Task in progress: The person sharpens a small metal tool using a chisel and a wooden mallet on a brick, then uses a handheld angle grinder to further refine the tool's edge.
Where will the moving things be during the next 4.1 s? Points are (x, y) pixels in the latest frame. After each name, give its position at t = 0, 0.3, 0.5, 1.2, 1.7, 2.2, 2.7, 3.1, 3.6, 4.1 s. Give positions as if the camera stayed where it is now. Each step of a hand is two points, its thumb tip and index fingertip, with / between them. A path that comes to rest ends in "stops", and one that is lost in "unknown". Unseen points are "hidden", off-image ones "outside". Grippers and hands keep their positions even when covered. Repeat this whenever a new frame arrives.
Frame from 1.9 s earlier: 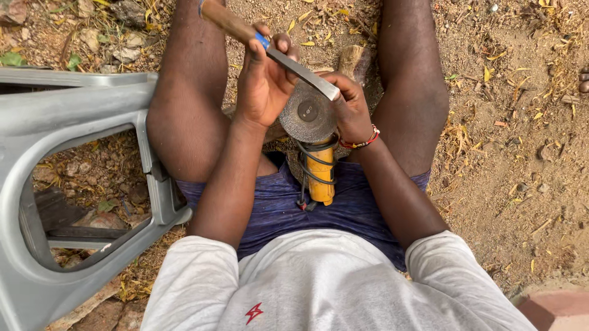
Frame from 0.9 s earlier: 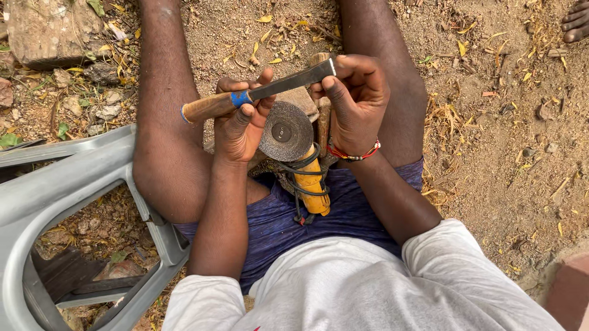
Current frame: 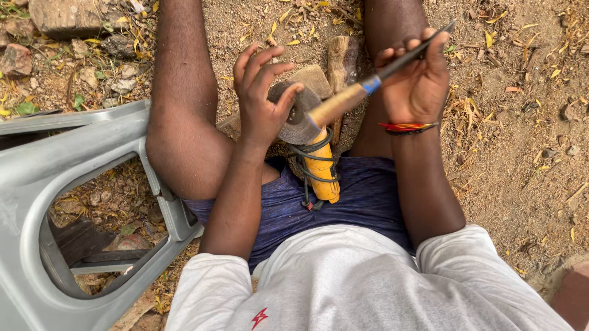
chisel with wooden handle and blue band: (378, 79) (393, 107) (391, 107) (396, 121) (397, 124) (397, 122) (397, 139) (398, 132) (404, 118) (386, 165)
left hand: (306, 89)/(292, 67) (317, 95)/(319, 74) (318, 91)/(315, 74) (309, 100)/(311, 95) (309, 102)/(313, 86) (310, 101)/(306, 85) (311, 100)/(308, 85) (310, 100)/(304, 83) (312, 103)/(313, 90) (302, 103)/(303, 88)
right hand: (443, 41)/(425, 40) (449, 56)/(428, 57) (441, 64)/(403, 58) (342, 124)/(339, 109) (339, 124)/(339, 111) (339, 115)/(344, 107) (340, 130)/(342, 122) (340, 129)/(342, 117) (346, 102)/(353, 94) (393, 122)/(375, 131)

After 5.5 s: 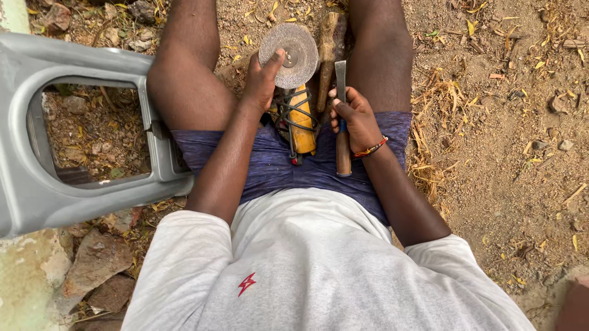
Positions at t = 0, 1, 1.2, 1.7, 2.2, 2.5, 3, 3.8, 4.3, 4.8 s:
chisel with wooden handle and blue band: (342, 119) (335, 114) (335, 109) (336, 107) (342, 102) (344, 104) (376, 60) (382, 70) (374, 95) (376, 83)
yellow angle grinder with disc and wrapped cord: (294, 94) (305, 110) (306, 110) (309, 108) (296, 79) (299, 98) (315, 113) stops
left hand: (280, 52)/(265, 48) (296, 72)/(300, 64) (303, 70)/(312, 71) (309, 72)/(317, 75) (268, 19)/(274, 17) (292, 33)/(297, 40) (319, 54)/(311, 57) (325, 65)/(320, 65) (326, 66)/(317, 62) (323, 65)/(321, 67)
right hand: (334, 102)/(333, 96) (326, 93)/(322, 96) (330, 89)/(325, 90) (330, 87)/(326, 90) (351, 78)/(332, 83) (353, 78)/(334, 86) (408, 32)/(380, 32) (349, 74)/(340, 58) (338, 89)/(337, 77) (341, 74)/(341, 63)

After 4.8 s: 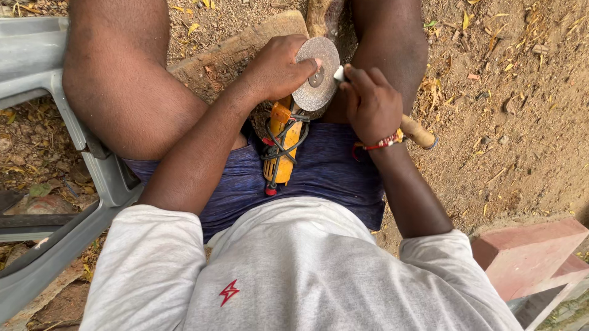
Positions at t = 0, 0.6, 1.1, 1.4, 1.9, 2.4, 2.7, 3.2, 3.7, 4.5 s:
chisel with wooden handle and blue band: (385, 110) (401, 101) (372, 72) (362, 73) (378, 94) (361, 67) (373, 29) (378, 11) outside (330, 122)
yellow angle grinder with disc and wrapped cord: (296, 113) (298, 114) (275, 108) (268, 69) (266, 66) stops
left hand: (318, 61)/(311, 54) (317, 60)/(312, 47) (270, 37)/(277, 34) outside outside (258, 22)/outside (278, 41)/outside (272, 20)/outside (264, 19)/outside (248, 5)/outside
right hand: (342, 84)/(346, 69) (346, 79)/(348, 62) (304, 64)/(301, 44) (304, 57)/(300, 36) (417, 43)/(392, 32) (313, 45)/(316, 23) (290, 31)/(284, 13) (293, 0)/outside outside (338, 65)/(315, 75)

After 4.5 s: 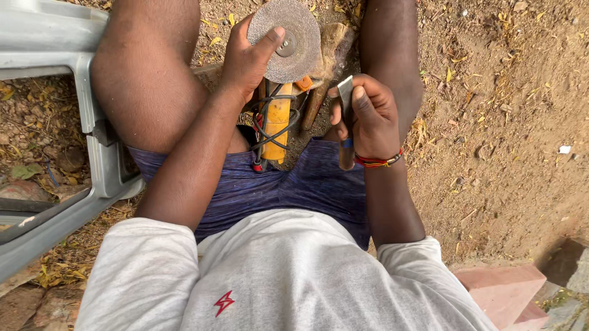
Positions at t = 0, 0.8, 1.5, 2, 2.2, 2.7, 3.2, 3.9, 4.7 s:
chisel with wooden handle and blue band: (347, 133) (392, 87) (371, 105) (371, 103) (378, 83) (380, 73) (385, 71) (378, 90) (374, 99)
left hand: (280, 34)/(265, 12) (296, 39)/(274, 17) (299, 41)/(283, 22) (296, 40)/(281, 23) (295, 39)/(277, 18) (298, 41)/(288, 27) (300, 42)/(293, 32) stops
right hand: (360, 86)/(338, 93) (337, 75)/(337, 62) (322, 81)/(324, 72) (324, 81)/(328, 69) (326, 59)/(331, 49) (330, 51)/(333, 45) (336, 46)/(338, 41) (332, 64)/(336, 56) (327, 71)/(331, 63)

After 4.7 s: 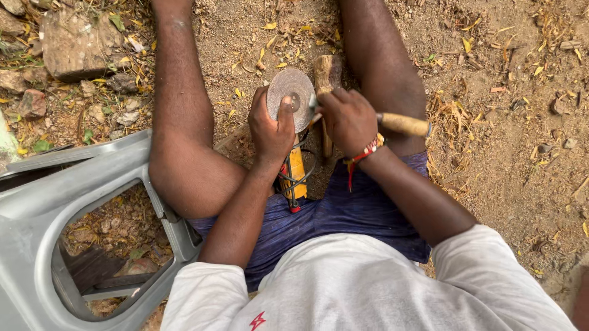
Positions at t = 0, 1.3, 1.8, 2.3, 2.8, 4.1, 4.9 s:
chisel with wooden handle and blue band: (370, 117) (358, 118) (358, 97) (363, 96) (365, 93) (357, 95) (352, 87)
yellow angle grinder with disc and wrapped cord: (293, 138) (290, 138) (284, 138) (284, 137) (284, 136) (282, 135) (277, 132)
left hand: (284, 99)/(279, 92) (277, 97)/(263, 83) (276, 97)/(271, 90) (277, 99)/(271, 90) (274, 97)/(267, 89) (273, 97)/(263, 87) (266, 94)/(262, 87)
right hand: (317, 111)/(318, 103) (307, 116)/(303, 109) (305, 96)/(306, 90) (310, 93)/(311, 86) (311, 92)/(313, 88) (303, 95)/(305, 89) (301, 84)/(302, 79)

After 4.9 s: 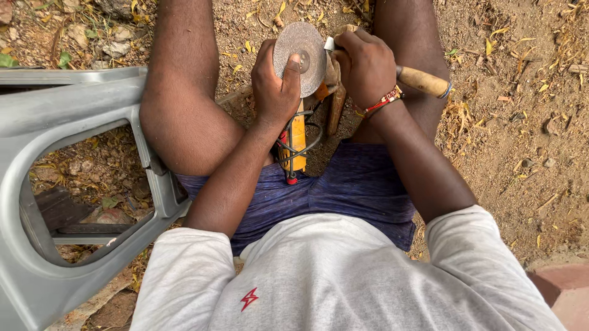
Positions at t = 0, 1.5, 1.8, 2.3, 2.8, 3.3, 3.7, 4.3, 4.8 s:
chisel with wooden handle and blue band: (388, 69) (369, 105) (383, 82) (393, 70) (365, 129) (374, 145) (376, 157) (386, 170) (388, 178)
yellow angle grinder with disc and wrapped cord: (296, 101) (293, 101) (294, 101) (295, 105) (291, 103) (285, 98) (308, 103) stops
left hand: (295, 57)/(290, 48) (291, 54)/(285, 44) (291, 56)/(286, 44) (287, 59)/(284, 45) (275, 54)/(274, 42) (256, 47)/(241, 30) (289, 92)/(281, 74) (379, 161)/(373, 151) (381, 162)/(374, 146)
right hand: (334, 53)/(337, 48) (320, 94)/(319, 82) (326, 69)/(330, 63) (344, 44)/(346, 35) (375, 97)/(351, 104) (381, 118)/(358, 122) (378, 135)/(360, 138) (386, 151)/(368, 157) (385, 146)/(368, 163)

